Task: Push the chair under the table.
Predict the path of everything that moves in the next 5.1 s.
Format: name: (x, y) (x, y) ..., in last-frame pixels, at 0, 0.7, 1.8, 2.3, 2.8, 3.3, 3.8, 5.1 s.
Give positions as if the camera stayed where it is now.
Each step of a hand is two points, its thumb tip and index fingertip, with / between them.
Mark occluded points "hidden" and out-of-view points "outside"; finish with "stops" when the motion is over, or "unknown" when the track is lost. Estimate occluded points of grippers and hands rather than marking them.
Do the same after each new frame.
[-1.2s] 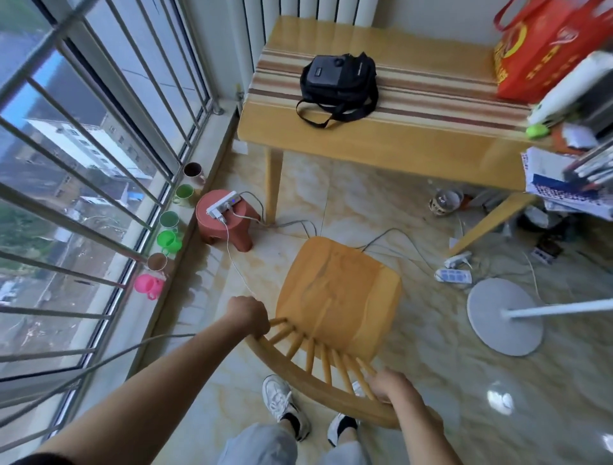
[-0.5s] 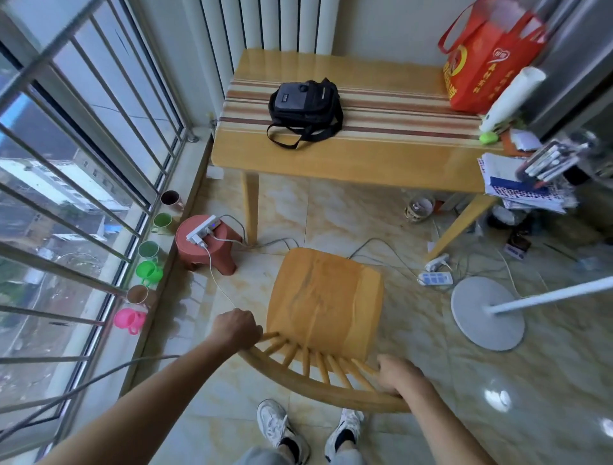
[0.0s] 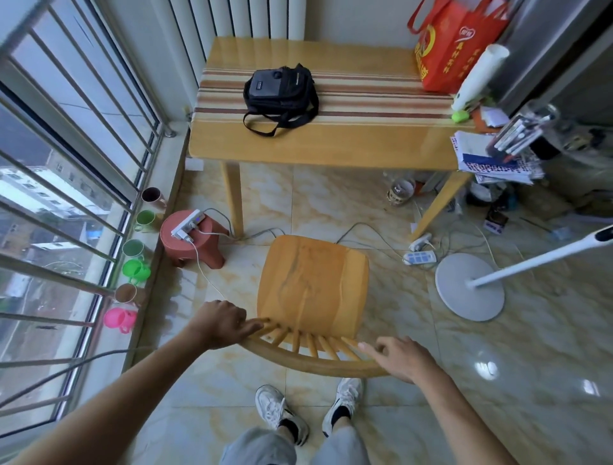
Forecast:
wooden spindle-back chair: (311, 305) (315, 291) (309, 289) (312, 264) (324, 218) (320, 202) (314, 192) (316, 172)
left hand: (261, 320)/(235, 323) (251, 295)/(240, 308) (269, 307)/(236, 314) (268, 271)/(244, 284) (273, 225)/(255, 241) (293, 235)/(288, 228) (281, 223)/(281, 216) (284, 194)/(284, 185)
right hand: (360, 342)/(380, 358) (392, 312)/(400, 326) (362, 311)/(380, 329) (374, 272)/(392, 294) (376, 219)/(389, 235) (354, 229)/(367, 233) (349, 227)/(356, 219) (348, 202)/(354, 191)

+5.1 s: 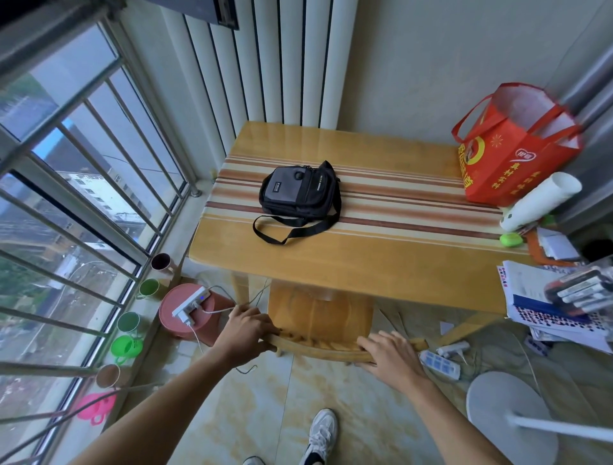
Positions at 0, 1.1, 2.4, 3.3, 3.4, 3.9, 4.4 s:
wooden spindle-back chair: (320, 319) (321, 318) (332, 317) (335, 318) (334, 317) (337, 318) (341, 318)
left hand: (276, 349)/(279, 331) (279, 340)/(282, 322) (290, 342)/(296, 323) (305, 325)/(289, 327) (301, 343)/(293, 326) (300, 338)/(300, 322) (299, 338)/(299, 322)
right hand: (355, 367)/(365, 353) (355, 354)/(368, 344) (370, 363)/(381, 353) (363, 324)/(384, 344) (361, 341)/(379, 344) (371, 354)/(378, 338) (371, 353)/(384, 343)

